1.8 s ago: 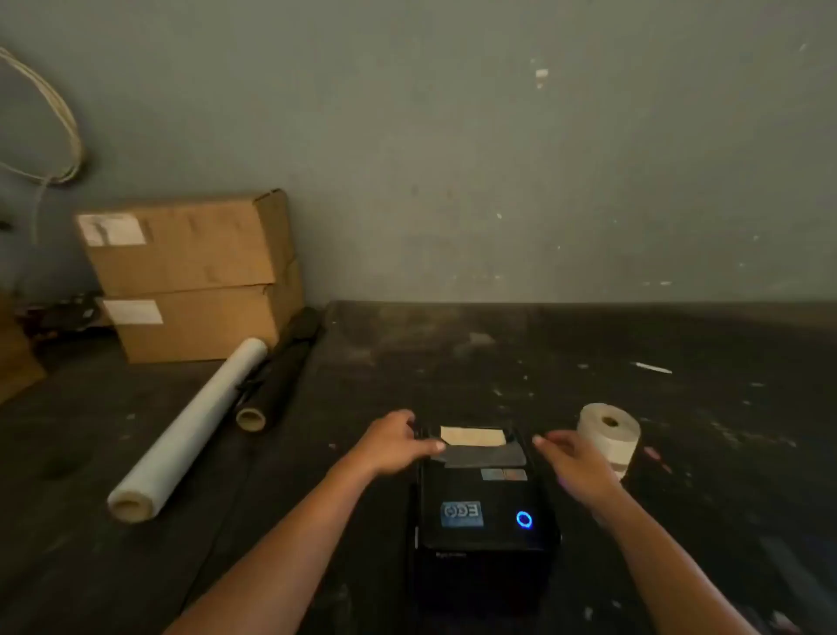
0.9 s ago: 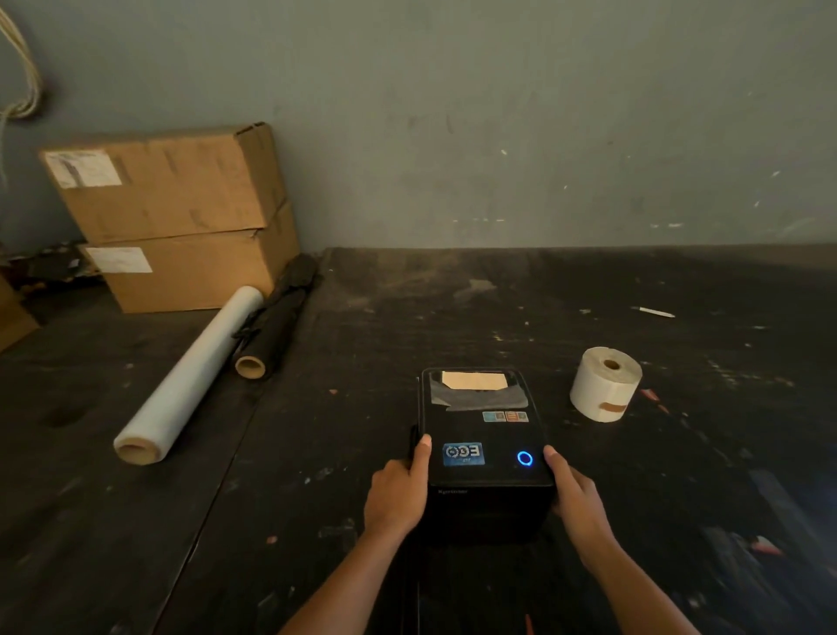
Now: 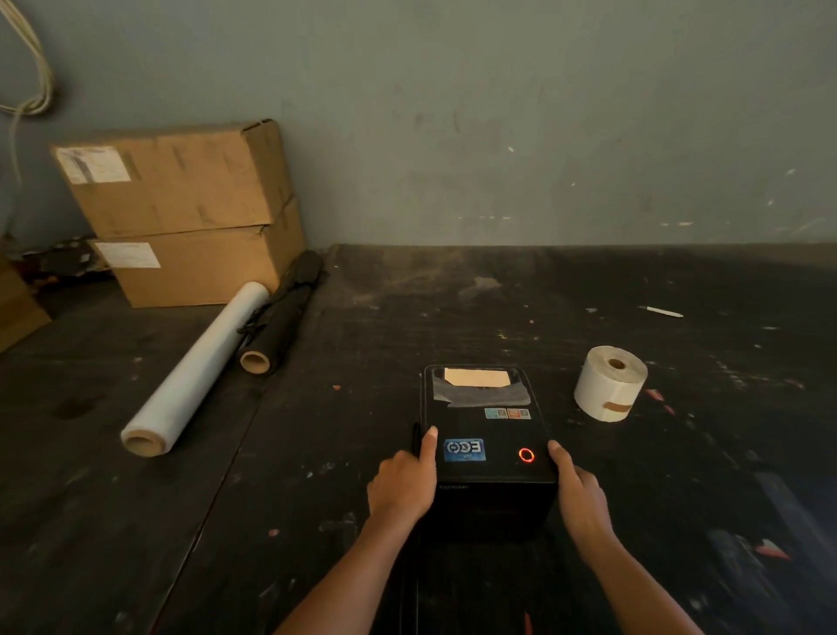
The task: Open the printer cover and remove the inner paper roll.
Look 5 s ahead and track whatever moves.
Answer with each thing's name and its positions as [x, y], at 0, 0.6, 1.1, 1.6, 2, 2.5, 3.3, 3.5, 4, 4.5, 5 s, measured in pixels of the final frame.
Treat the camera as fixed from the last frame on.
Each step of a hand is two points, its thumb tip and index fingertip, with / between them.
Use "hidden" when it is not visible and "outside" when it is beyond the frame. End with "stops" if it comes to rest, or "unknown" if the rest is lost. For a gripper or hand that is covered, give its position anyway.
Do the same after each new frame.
black printer cover: [484, 429] [489, 377] [478, 336] [476, 335] [472, 329] stops
brown cardboard core: hidden [475, 420] [475, 420] [475, 420] [475, 420] [477, 418] [565, 410] [621, 434] [680, 440] [668, 466] [671, 453]
black roll holder spindle: hidden hidden hidden hidden hidden hidden [610, 412] [670, 438] [727, 445] [706, 464] [706, 450]
black spindle guide plate: hidden hidden hidden hidden hidden hidden hidden [572, 409] [600, 449] hidden hidden
left hand: [429, 442]/[420, 442] [451, 333]/[433, 378] [441, 299]/[442, 327] [434, 277]/[442, 308] [458, 396]/[444, 384] [447, 416]/[444, 390] [520, 385]/[513, 372] [575, 414]/[560, 400] [612, 433]/[591, 420] [596, 497]/[568, 468] [663, 466]/[655, 448]
right hand: [551, 440]/[552, 461] [538, 374]/[545, 373] [528, 323]/[535, 324] [520, 362]/[520, 356] [500, 424]/[510, 392] [500, 435]/[509, 396] [614, 405]/[599, 392] [674, 425]/[653, 418] [733, 437]/[719, 433] [713, 457]/[699, 454] [704, 436]/[688, 433]

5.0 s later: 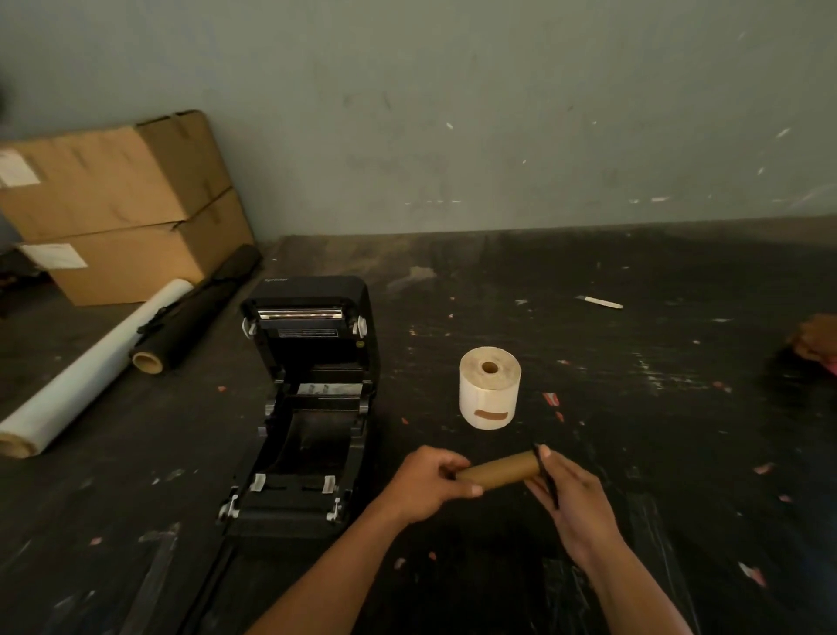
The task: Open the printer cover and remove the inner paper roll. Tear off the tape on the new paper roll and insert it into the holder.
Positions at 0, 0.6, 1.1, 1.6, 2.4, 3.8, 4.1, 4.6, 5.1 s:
brown cardboard core: [498, 471] [465, 483] [471, 493] stops
black roll holder spindle: [541, 469] [545, 511] [523, 511] hidden hidden hidden [529, 514] stops
white paper roll: [489, 388] [489, 388] [489, 388] [488, 389] [506, 360] [500, 342] [504, 343] [478, 457] [465, 392]
brown tape strip: [490, 415] [490, 415] [490, 415] [488, 416] [500, 362] [491, 347] [513, 335] [483, 439] [473, 385]
left hand: [481, 487]/[484, 466] [456, 495]/[450, 477] [464, 511]/[446, 474] [467, 400]/[446, 372] [476, 320]/[482, 332] [487, 360]/[478, 360] [451, 271]/[448, 276] [477, 403]/[484, 428] [454, 360]/[456, 372]
right hand: [539, 453]/[529, 449] [582, 484]/[576, 483] [570, 488]/[576, 487] [492, 399]/[495, 355] [521, 336]/[524, 346] [510, 348]/[506, 332] [527, 321]/[512, 321] [484, 411]/[471, 416] [473, 369]/[460, 342]

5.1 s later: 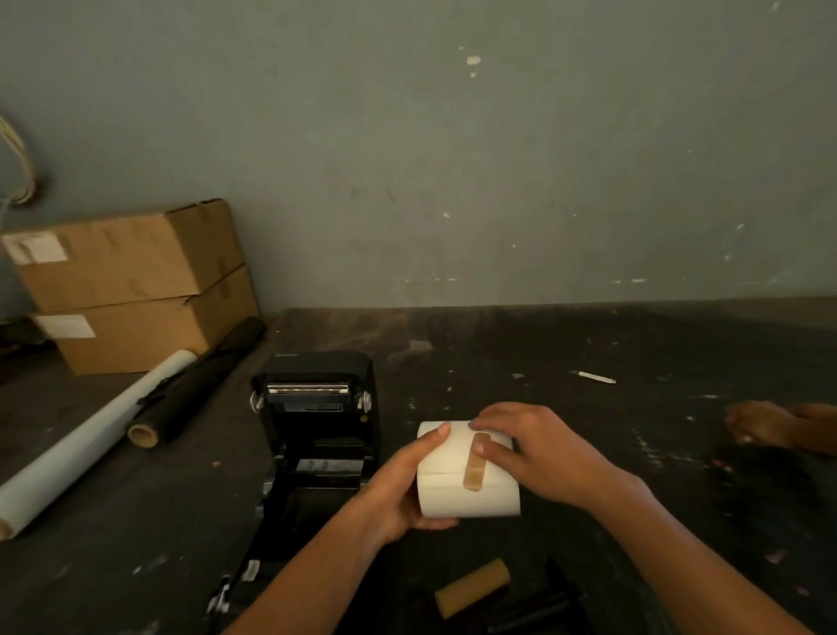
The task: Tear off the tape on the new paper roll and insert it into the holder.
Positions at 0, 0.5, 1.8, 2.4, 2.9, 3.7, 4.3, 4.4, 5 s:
black roll holder spindle: [536, 610] [536, 610] [536, 610] [536, 610] [536, 610] [536, 610] [541, 610] [546, 609] [597, 394]
white paper roll: [468, 469] [469, 462] [468, 459] [462, 465] [454, 477] [452, 485] [458, 461] [456, 455] [454, 434]
brown tape strip: [476, 462] [486, 460] [496, 459] [495, 460] [573, 488] [593, 544] [596, 553] stops
left hand: [458, 437]/[459, 448] [463, 428]/[443, 433] [467, 431]/[438, 426] [458, 434]/[433, 439] [436, 453]/[434, 465] [424, 464]/[437, 473] [424, 453]/[451, 451] [423, 445]/[450, 443] [423, 423]/[437, 423]
right hand: [476, 446]/[463, 418] [484, 440]/[476, 422] [496, 439]/[496, 419] [493, 449]/[487, 450] [578, 480]/[571, 478] [590, 542]/[597, 537] [551, 577]/[566, 590] [550, 574]/[565, 585] [597, 361]/[613, 357]

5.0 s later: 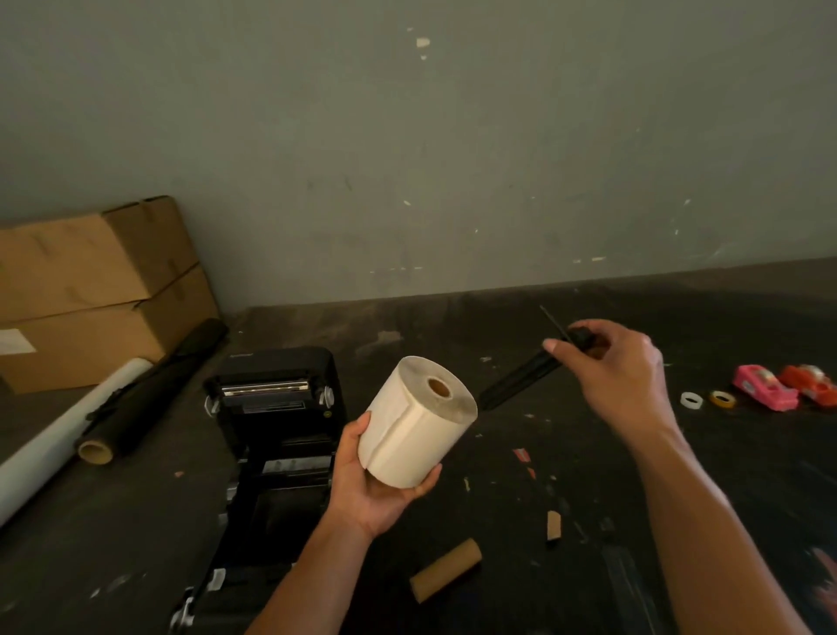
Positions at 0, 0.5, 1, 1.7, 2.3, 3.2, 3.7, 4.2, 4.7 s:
black roll holder spindle: [536, 369] [490, 366] [466, 399] [503, 445] [440, 463] [445, 483] [438, 483] [398, 469] [340, 460]
black spindle guide plate: hidden hidden hidden hidden hidden hidden [385, 514] [378, 482] [340, 456]
white paper roll: [417, 422] [417, 434] [425, 443] [451, 461] [489, 469] [498, 488] [492, 486] [456, 467] [413, 456]
left hand: [381, 413]/[400, 412] [378, 426]/[401, 419] [391, 434]/[415, 426] [440, 445]/[428, 425] [398, 543]/[399, 523] [396, 600]/[382, 572] [395, 528]/[395, 522] [359, 469]/[376, 451] [339, 458]/[345, 418]
right hand: [547, 338]/[561, 333] [508, 334]/[522, 319] [447, 409]/[452, 387] [469, 441]/[480, 416] [512, 452]/[508, 447] [518, 469]/[518, 463] [514, 468]/[510, 461] [483, 449]/[484, 443] [426, 435]/[435, 430]

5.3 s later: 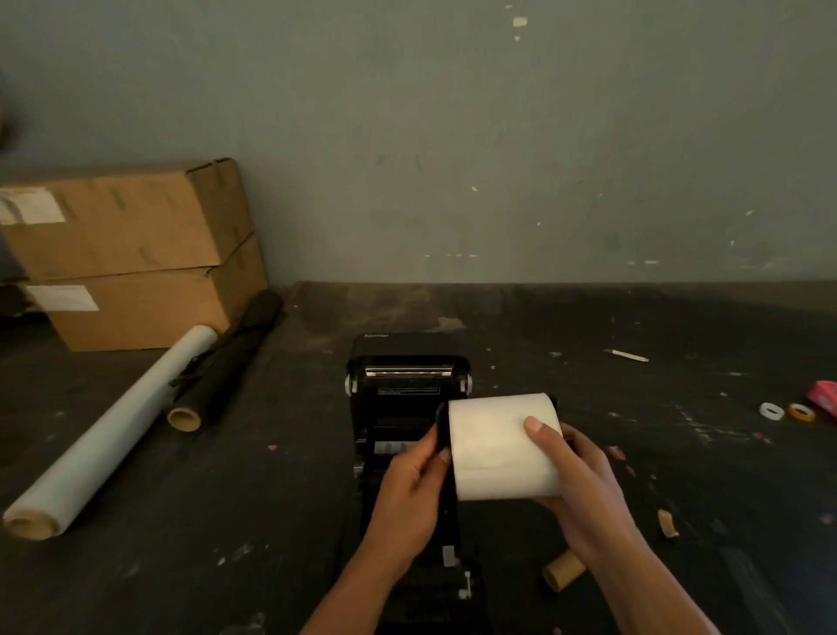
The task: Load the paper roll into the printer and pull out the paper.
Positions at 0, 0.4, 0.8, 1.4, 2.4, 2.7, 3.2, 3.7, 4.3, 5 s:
black spindle guide plate: [443, 436] [403, 451] hidden hidden hidden [367, 466] [368, 474] [369, 483] hidden hidden
white paper roll: [506, 446] [457, 458] [406, 455] [399, 479] [408, 466] [410, 477] [411, 481] [410, 489] stops
left hand: [450, 447]/[459, 410] [408, 458]/[426, 440] [381, 451]/[393, 439] [384, 478]/[385, 464] [391, 464]/[382, 435] [391, 475]/[376, 440] [393, 485]/[379, 450] [393, 493]/[385, 462] [396, 521]/[370, 480] [391, 524]/[387, 513]
right hand: [527, 433]/[541, 414] [470, 445]/[498, 424] [414, 436]/[455, 416] [411, 447]/[433, 456] [451, 477]/[440, 456] [450, 482]/[439, 466] [453, 489]/[444, 461] [452, 499]/[443, 471] [433, 511]/[445, 510] [435, 510]/[445, 504]

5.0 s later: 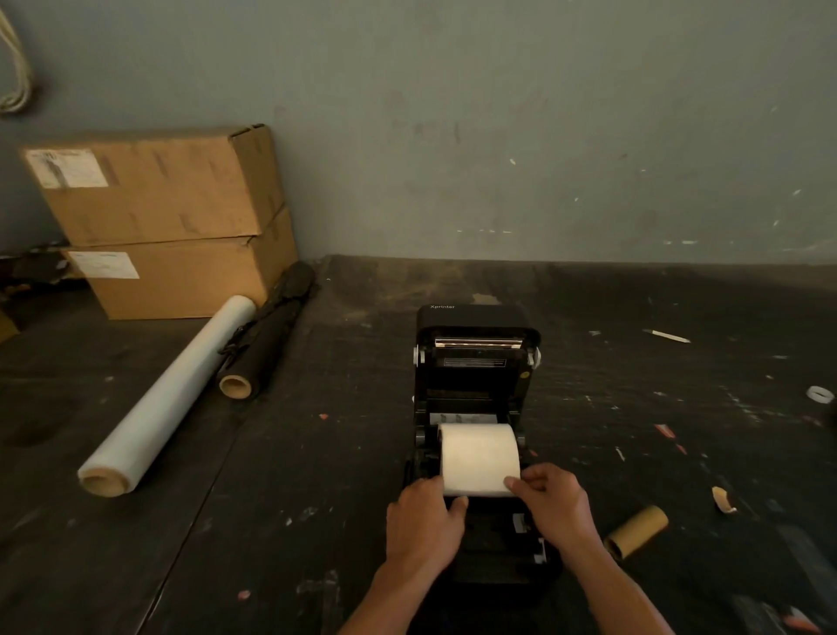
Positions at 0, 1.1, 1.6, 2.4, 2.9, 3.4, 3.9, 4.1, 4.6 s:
left hand: [466, 490]/[458, 480] [449, 495]/[450, 503] [451, 498]/[449, 505] [451, 501]/[451, 504] [448, 500]/[445, 508] [450, 502]/[444, 503] stops
right hand: [506, 479]/[515, 473] [509, 496]/[509, 507] [510, 502]/[513, 511] [508, 500]/[512, 512] [507, 498]/[512, 512] [510, 500]/[511, 507] [509, 503]/[517, 516] [507, 502]/[516, 501] [482, 521]/[476, 514]

